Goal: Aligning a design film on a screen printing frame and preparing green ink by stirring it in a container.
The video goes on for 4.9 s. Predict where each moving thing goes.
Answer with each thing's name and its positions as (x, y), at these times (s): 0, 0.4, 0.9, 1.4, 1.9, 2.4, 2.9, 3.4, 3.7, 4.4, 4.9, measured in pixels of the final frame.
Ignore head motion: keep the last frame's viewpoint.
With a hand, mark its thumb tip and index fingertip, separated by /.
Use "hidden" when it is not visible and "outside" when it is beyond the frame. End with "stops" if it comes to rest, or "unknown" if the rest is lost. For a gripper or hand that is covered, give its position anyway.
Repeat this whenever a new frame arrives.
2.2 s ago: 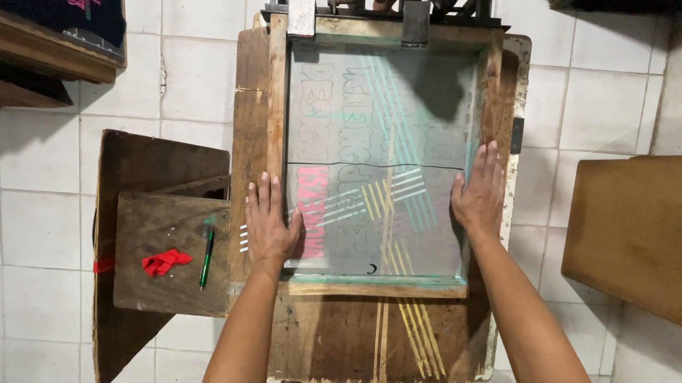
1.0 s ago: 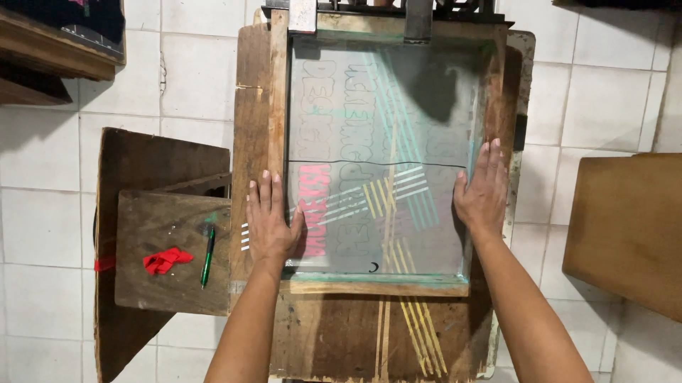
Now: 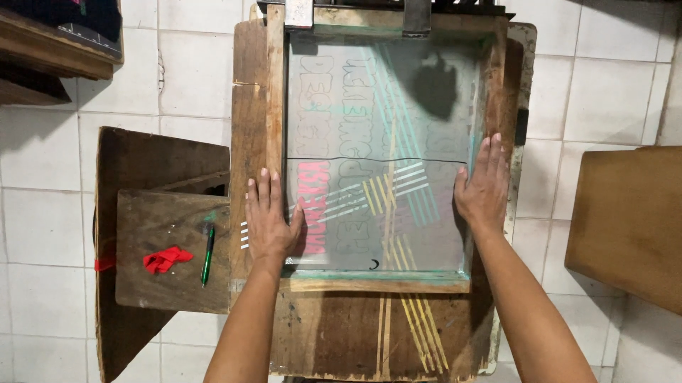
left hand: (299, 207)/(275, 174) (300, 206)/(276, 174) (300, 207)/(276, 174) (300, 207)/(276, 174) (300, 208)/(276, 175) (300, 207)/(276, 174) (300, 207)/(275, 173) (300, 208)/(275, 174) (299, 208)/(275, 175) (296, 207)/(272, 176) (297, 256)/(275, 224)
right hand: (463, 170)/(486, 137) (462, 169)/(486, 137) (463, 169)/(486, 138) (463, 170)/(487, 138) (463, 170)/(486, 138) (464, 169)/(486, 138) (463, 170)/(485, 140) (461, 171)/(484, 142) (460, 171)/(483, 143) (461, 172)/(486, 144) (465, 244)/(495, 225)

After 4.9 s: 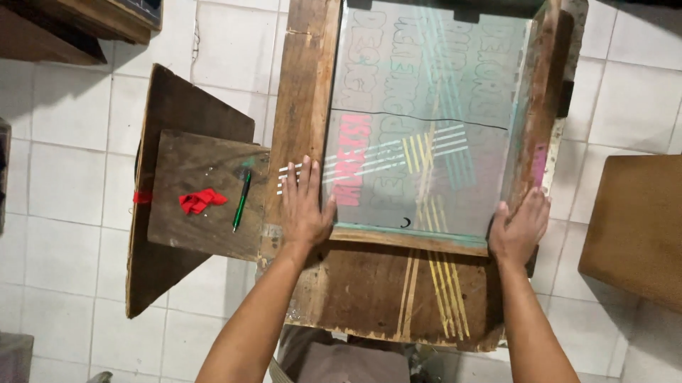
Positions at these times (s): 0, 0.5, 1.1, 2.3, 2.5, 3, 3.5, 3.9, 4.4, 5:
left hand: (334, 199)/(317, 164) (332, 196)/(318, 163) (329, 196)/(307, 164) (280, 221)/(275, 234) (280, 221)/(272, 235) (280, 221)/(272, 236) (281, 222)/(260, 224) (281, 221)/(259, 223) (281, 222)/(263, 225) (282, 220)/(273, 234)
right hand: (501, 206)/(534, 188) (499, 202)/(534, 187) (507, 207)/(539, 189) (517, 209)/(508, 222) (517, 208)/(508, 224) (518, 208)/(511, 224) (521, 210)/(511, 220) (520, 207)/(511, 217) (519, 209)/(511, 221) (522, 209)/(514, 224)

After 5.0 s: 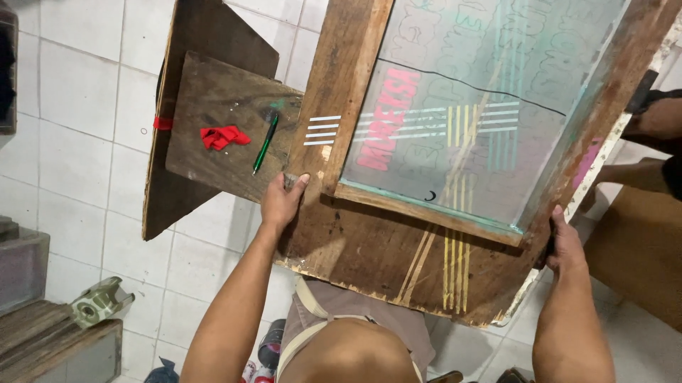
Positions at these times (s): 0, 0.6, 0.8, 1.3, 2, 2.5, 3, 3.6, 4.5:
left hand: (307, 175)/(295, 187) (307, 175)/(293, 180) (307, 175)/(282, 170) (337, 177)/(326, 147) (291, 203)/(292, 212) (292, 202)/(291, 210) (292, 201)/(291, 213) (330, 161)/(321, 135) (356, 149)/(340, 117)
right hand: (557, 202)/(541, 216) (557, 203)/(551, 203) (558, 205)/(556, 207) (535, 203)/(567, 196) (548, 219)/(533, 221) (550, 217)/(533, 225) (551, 218)/(536, 225) (545, 212)/(577, 208) (434, 178)/(465, 158)

